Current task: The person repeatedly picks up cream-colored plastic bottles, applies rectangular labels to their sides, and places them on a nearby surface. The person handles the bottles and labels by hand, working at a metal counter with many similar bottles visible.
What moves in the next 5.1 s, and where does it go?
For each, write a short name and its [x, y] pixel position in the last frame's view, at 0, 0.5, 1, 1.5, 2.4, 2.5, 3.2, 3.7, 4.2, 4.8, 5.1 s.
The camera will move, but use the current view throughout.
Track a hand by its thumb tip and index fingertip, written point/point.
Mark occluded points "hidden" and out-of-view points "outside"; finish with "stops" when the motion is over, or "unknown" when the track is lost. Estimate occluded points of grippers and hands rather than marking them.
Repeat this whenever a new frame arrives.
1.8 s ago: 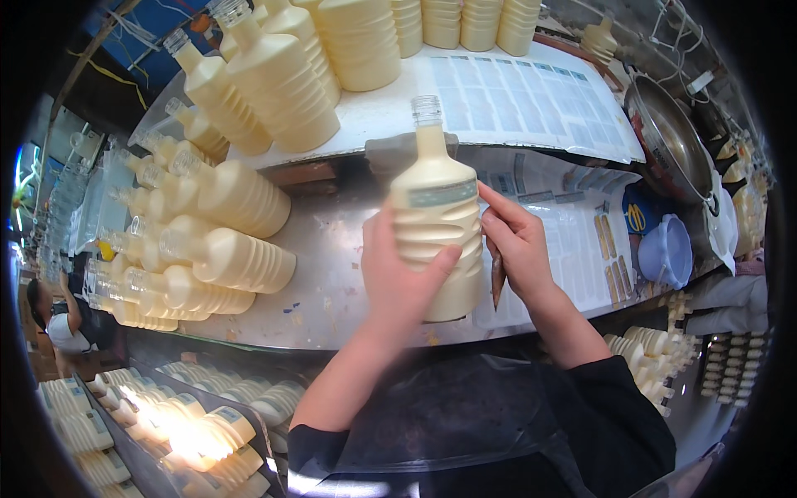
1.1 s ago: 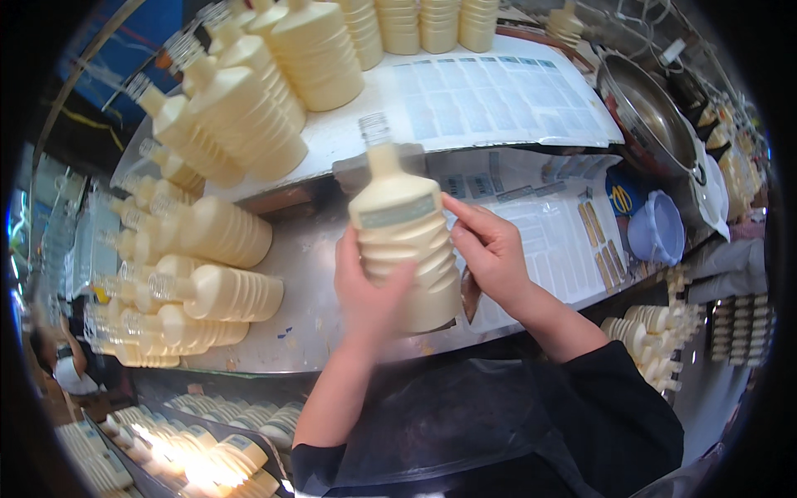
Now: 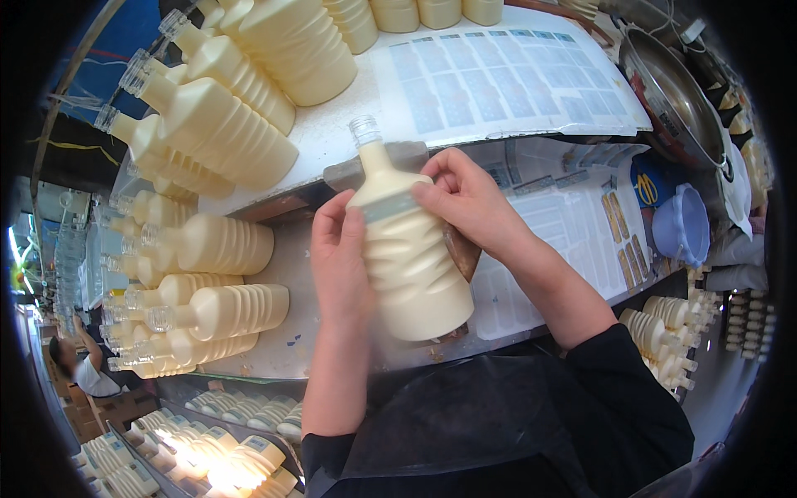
cream ribbed bottle: [406, 247] [405, 244] [408, 246] [407, 242] [412, 245] [413, 240] [406, 244] [423, 258] [400, 242] stops
brown flat scraper card: [464, 253] [466, 229] [373, 149] [397, 145] [402, 145] [415, 145] [385, 149] [401, 146] [416, 143] [522, 241] hidden
left hand: [347, 208]/[350, 194] [333, 208]/[345, 188] [397, 268]/[366, 218] [419, 267]/[351, 223] [441, 267]/[363, 211] [446, 271]/[379, 211] [441, 267]/[349, 219] [434, 263]/[368, 212] [407, 266]/[337, 209] [419, 291]/[349, 242] [423, 292]/[351, 244]
right hand: [412, 189]/[423, 180] [447, 157]/[436, 164] [386, 150]/[387, 114] [409, 138]/[408, 108] [410, 143]/[413, 109] [425, 141]/[427, 106] [398, 143]/[397, 109] [349, 186]/[343, 159] [427, 153]/[432, 119] [519, 193]/[512, 192] [506, 239]/[496, 215]

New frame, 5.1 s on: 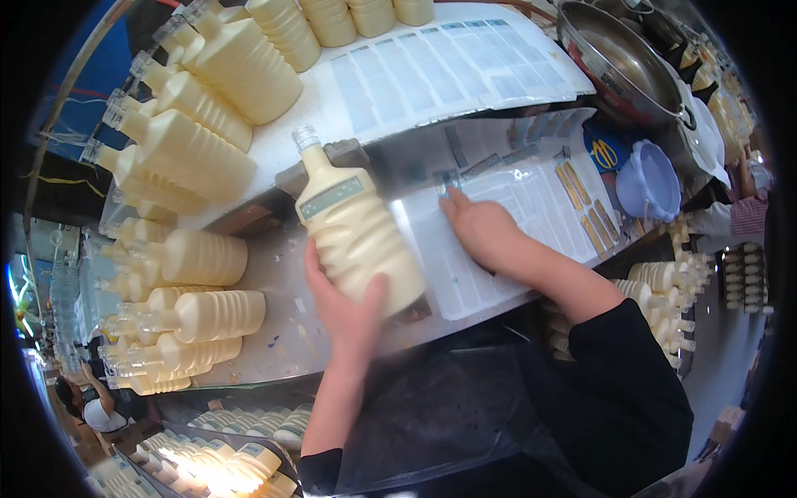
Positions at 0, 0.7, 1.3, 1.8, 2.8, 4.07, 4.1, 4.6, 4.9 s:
brown flat scraper card: hidden hidden hidden [441, 346] [452, 315] stops
small barcode label: [448, 182] [493, 264] [508, 289] [389, 274] [384, 279] stops
left hand: [380, 276]/[311, 239] [365, 265]/[309, 233] [361, 295]/[329, 265] [362, 299]/[338, 266] [376, 285]/[325, 251] [372, 289]/[328, 251] [372, 288]/[329, 251] [375, 291]/[328, 250] [379, 292]/[327, 253]
right hand: [465, 222]/[454, 201] [503, 292]/[496, 262] [514, 300]/[511, 295] [411, 296]/[406, 286] [398, 273]/[410, 238] [396, 284]/[406, 241] stops

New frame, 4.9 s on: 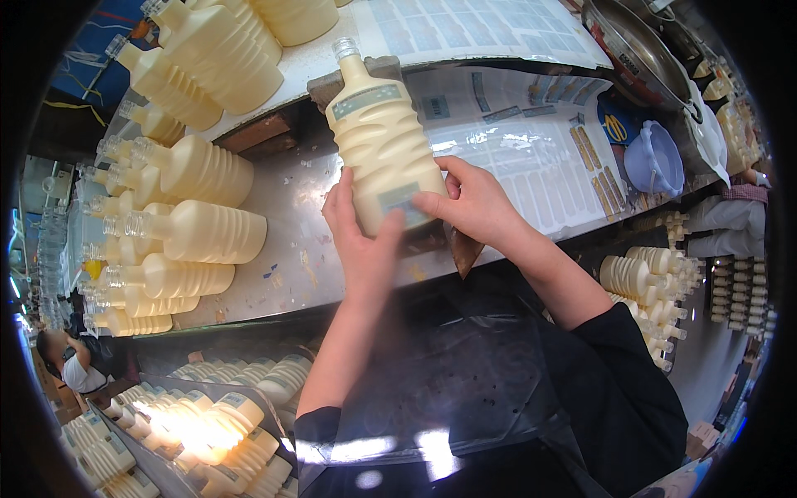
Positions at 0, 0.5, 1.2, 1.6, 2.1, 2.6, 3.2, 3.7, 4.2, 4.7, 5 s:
brown flat scraper card: [464, 250] [457, 201] [449, 184] [444, 172] hidden hidden [407, 206] [446, 185] [433, 194] [419, 203] [443, 205]
small barcode label: [402, 205] [391, 204] [384, 201] [404, 204] [406, 198] [414, 197] [405, 200] [398, 204] [404, 193] [395, 200] [399, 205]
left hand: [398, 215]/[346, 170] [387, 211]/[339, 171] [331, 202]/[335, 176] [381, 196]/[344, 174] [363, 191]/[353, 170] [338, 203]/[350, 178] [349, 213]/[347, 184] [371, 191]/[338, 175] [334, 196]/[344, 169] [357, 199]/[345, 173] [380, 195]/[335, 173]
right hand: [416, 201]/[427, 169] [449, 137]/[441, 150] [412, 241]/[406, 229] [455, 179]/[454, 152] [411, 260]/[402, 248] [392, 263]/[375, 250] [413, 209]/[421, 180] [448, 187]/[458, 161] [398, 261]/[395, 251] [427, 205]/[441, 194] [450, 192]/[458, 174]

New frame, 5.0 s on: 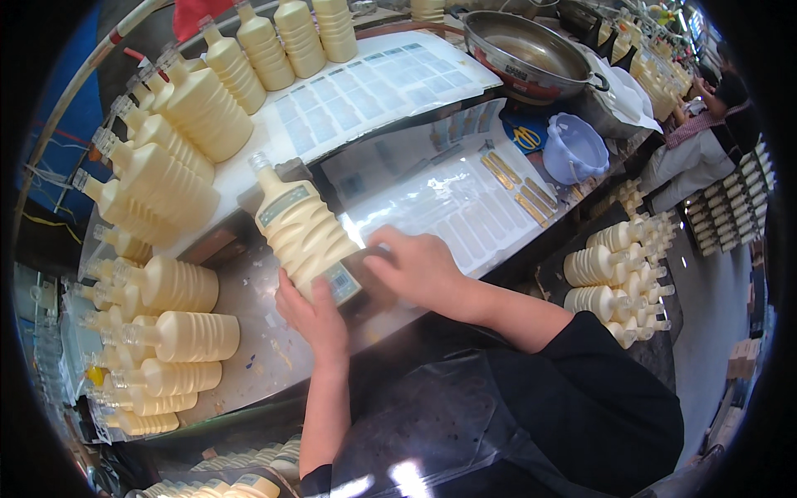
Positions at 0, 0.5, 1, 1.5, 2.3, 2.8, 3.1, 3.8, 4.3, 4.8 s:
cream ribbed bottle: [305, 234] [308, 232] [316, 225] [317, 225] [318, 233] [314, 232] [306, 236] [317, 240] [254, 377] hidden
brown flat scraper card: [369, 274] [371, 274] [371, 273] [377, 254] hidden hidden [390, 260] [397, 292] [408, 280] [283, 296]
small barcode label: [339, 283] [338, 279] [341, 276] [341, 275] [340, 278] [343, 275] [341, 284] [339, 305] [281, 479] hidden
left hand: [318, 279]/[280, 269] [335, 278]/[284, 267] [321, 279]/[283, 268] [313, 284]/[286, 265] [338, 301]/[303, 274] [341, 300]/[298, 279] [336, 296]/[301, 270] [259, 178]/[273, 185] [244, 412]/[214, 415] unknown
right hand: [370, 262]/[374, 243] [372, 259]/[377, 244] [374, 258]/[376, 243] [381, 248]/[380, 228] [345, 325]/[323, 316] [363, 287]/[349, 274] [374, 232]/[363, 225] [346, 273]/[336, 231] [343, 250]/[325, 249] [215, 298]/[217, 304]

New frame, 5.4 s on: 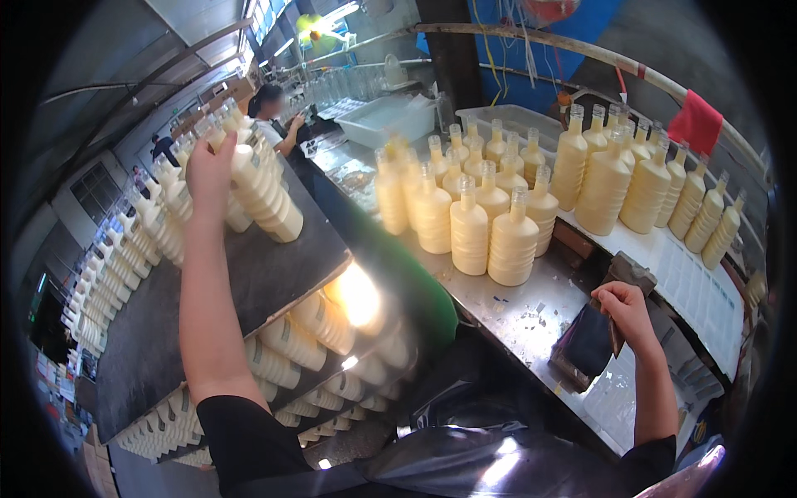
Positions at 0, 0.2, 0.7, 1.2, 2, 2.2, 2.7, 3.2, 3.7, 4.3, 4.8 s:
brown flat scraper card: [615, 336] [615, 339] [620, 358] [636, 373] [613, 371] [608, 375] [605, 388] [631, 412] [645, 483] [626, 487] [611, 490]
cream ribbed bottle: [513, 244] [513, 244] [513, 244] [517, 251] [589, 314] [588, 311] [600, 313] [595, 319] [585, 314] [586, 307] [593, 312]
left hand: [231, 140]/[221, 137] [228, 137]/[207, 129] [498, 203]/[480, 162] [525, 221]/[509, 198] [598, 242]/[607, 240] [600, 263]/[602, 257] [596, 282]/[608, 290] [603, 325]/[592, 284] [586, 319]/[585, 279] [588, 311]/[586, 279] [594, 315]/[588, 280]
right hand: [601, 294]/[595, 300] [602, 297]/[596, 303] [608, 316]/[601, 317] [627, 333]/[621, 334] [603, 332]/[610, 310] [603, 331]/[612, 311] [614, 343]/[633, 324] [648, 375]/[649, 368] [677, 456]/[671, 461] [632, 483]/[641, 477] [640, 472]/[649, 462]

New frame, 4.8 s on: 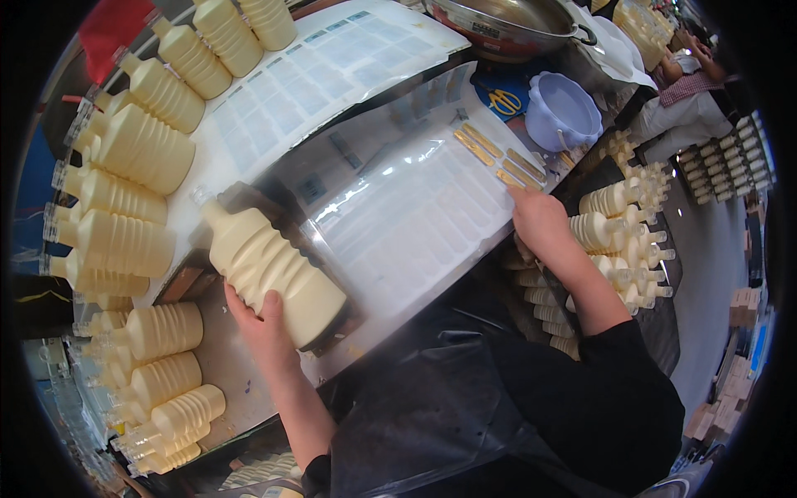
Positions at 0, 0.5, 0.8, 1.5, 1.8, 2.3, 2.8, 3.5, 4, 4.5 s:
brown flat scraper card: [524, 248] [431, 204] hidden hidden hidden [495, 278] [502, 297] [422, 298] hidden hidden
long gray-green label strip: hidden [412, 135] [421, 189] [446, 225] [445, 225] [447, 229] [425, 276] [316, 306] [244, 250] [247, 244]
left hand: [271, 293]/[231, 274] [276, 290]/[235, 272] [276, 293]/[235, 277] [277, 283]/[236, 266] [273, 280]/[233, 266] [402, 279]/[403, 247] [428, 291]/[426, 265] [301, 330]/[292, 322] [206, 265]/[212, 254] [221, 247]/[229, 237]
right hand: [517, 206]/[510, 187] [414, 168]/[393, 150] [478, 249]/[457, 213] [480, 272]/[463, 240] [465, 250]/[461, 237] [468, 244]/[472, 240] [442, 274]/[434, 271] [356, 273]/[336, 274] [283, 219]/[253, 228] [283, 213]/[251, 223]

